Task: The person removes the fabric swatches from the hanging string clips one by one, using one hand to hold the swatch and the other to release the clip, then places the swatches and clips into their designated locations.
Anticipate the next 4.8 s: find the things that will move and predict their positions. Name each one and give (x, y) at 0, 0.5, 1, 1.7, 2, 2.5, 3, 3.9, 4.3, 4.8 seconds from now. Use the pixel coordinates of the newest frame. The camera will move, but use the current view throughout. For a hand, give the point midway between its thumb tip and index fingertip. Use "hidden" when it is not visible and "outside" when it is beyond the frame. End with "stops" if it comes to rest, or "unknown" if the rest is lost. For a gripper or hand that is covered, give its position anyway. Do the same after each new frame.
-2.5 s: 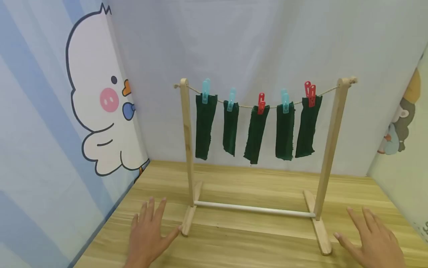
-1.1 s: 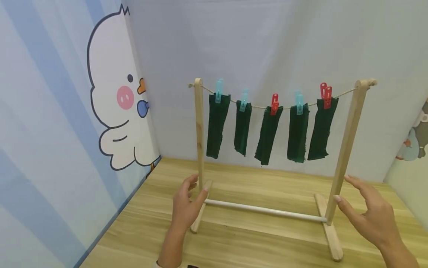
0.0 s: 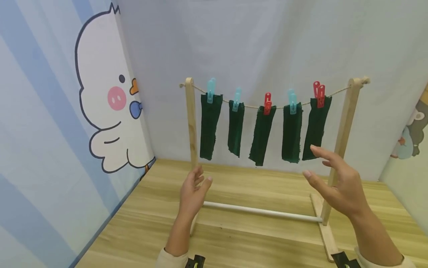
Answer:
dark green fabric swatch: (209, 127) (209, 127) (209, 127) (209, 127) (209, 127) (210, 130) (210, 131) stops
left hand: (204, 169) (204, 164) (206, 161) (205, 156) (205, 155) (204, 161) (205, 162) stops
right hand: (302, 161) (290, 150) (284, 136) (273, 119) (265, 111) (253, 98) (236, 89) (213, 84) (206, 90) (215, 91)

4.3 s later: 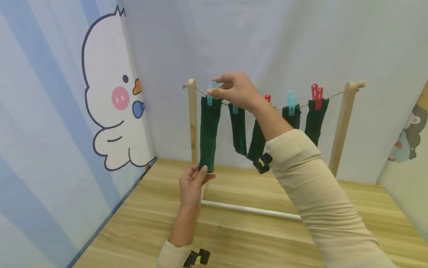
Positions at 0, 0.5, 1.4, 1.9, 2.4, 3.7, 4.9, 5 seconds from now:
dark green fabric swatch: (209, 135) (212, 134) (211, 139) (206, 188) (202, 196) (186, 200) (173, 194) (172, 193)
light blue clothespin: (211, 94) (218, 94) (224, 84) (225, 84) (236, 88) (260, 148) (284, 186) (284, 190)
left hand: (205, 164) (204, 164) (204, 167) (202, 171) (199, 177) (185, 186) (172, 183) (171, 182)
right hand: (208, 91) (216, 92) (223, 84) (224, 84) (232, 90) (262, 149) (283, 188) (284, 190)

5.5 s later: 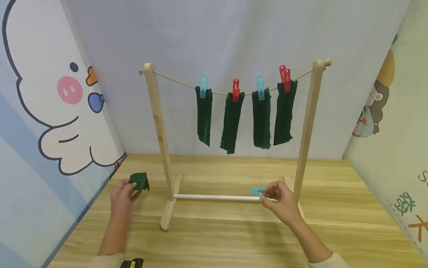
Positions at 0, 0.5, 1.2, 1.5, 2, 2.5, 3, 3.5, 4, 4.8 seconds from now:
dark green fabric swatch: (140, 181) (140, 182) (140, 199) (140, 203) (137, 209) (132, 213) (130, 214) (129, 215) (119, 223) (119, 223)
light blue clothespin: (258, 192) (267, 199) (272, 206) (274, 209) (276, 210) (273, 210) stops
left hand: (137, 180) (135, 182) (130, 199) (127, 206) (127, 222) (121, 229) (118, 230) (121, 227) (124, 218) (145, 195)
right hand: (258, 190) (266, 197) (271, 203) (273, 207) (276, 207) (274, 208) (274, 208) (274, 204) (276, 194) (266, 176)

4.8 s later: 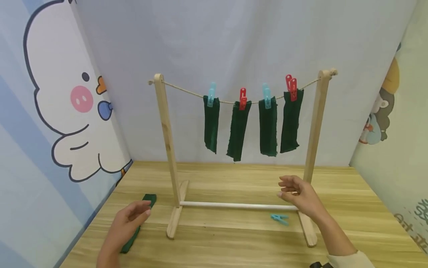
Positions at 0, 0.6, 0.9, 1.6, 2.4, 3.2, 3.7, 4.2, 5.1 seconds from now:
dark green fabric swatch: (211, 124) (211, 124) (211, 124) (211, 124) (211, 124) (211, 124) (210, 130) (209, 134) (206, 132)
left hand: (152, 201) (161, 192) (169, 187) (186, 174) (200, 158) (203, 142) (202, 153) stops
right hand: (272, 182) (265, 169) (262, 160) (252, 145) (247, 125) (224, 110) (214, 99) (206, 94) (209, 104)

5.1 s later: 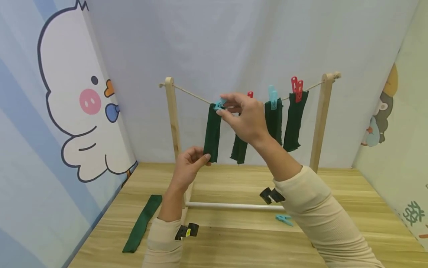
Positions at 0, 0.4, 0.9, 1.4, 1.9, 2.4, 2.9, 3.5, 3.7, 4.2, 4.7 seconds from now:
dark green fabric swatch: (213, 133) (213, 132) (218, 150) (207, 172) (202, 182) (197, 190) (190, 193) (182, 194) (177, 194) (167, 189) (171, 185)
light blue clothespin: (219, 105) (220, 105) (221, 100) (224, 114) (241, 132) (249, 146) (254, 158) (264, 175) (267, 180) (269, 188) (275, 196)
left hand: (207, 155) (206, 155) (205, 160) (199, 168) (197, 177) (191, 182) (184, 185) (177, 186) (173, 187) (164, 183) (168, 179)
right hand: (217, 106) (220, 106) (223, 102) (226, 117) (242, 133) (251, 147) (255, 159) (263, 173) (265, 178) (268, 185) (273, 193)

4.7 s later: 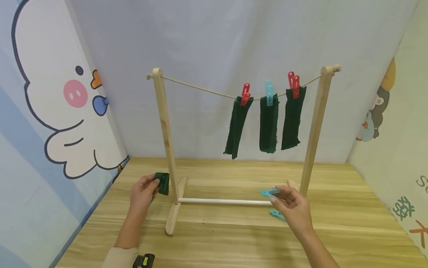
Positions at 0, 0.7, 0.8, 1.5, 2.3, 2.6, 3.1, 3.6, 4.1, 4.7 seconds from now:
dark green fabric swatch: (163, 183) (163, 185) (162, 185) (160, 200) (159, 210) (158, 214) (157, 217) (156, 217) (154, 221) (154, 221)
light blue clothespin: (270, 194) (282, 202) (283, 203) (286, 215) (288, 223) (288, 223) (285, 225) stops
left hand: (160, 176) (161, 180) (161, 180) (155, 197) (151, 214) (150, 219) (148, 223) (147, 224) (142, 227) (148, 220)
right hand: (268, 190) (279, 200) (280, 200) (283, 208) (285, 218) (287, 220) (286, 223) (285, 223) (284, 222) (282, 210)

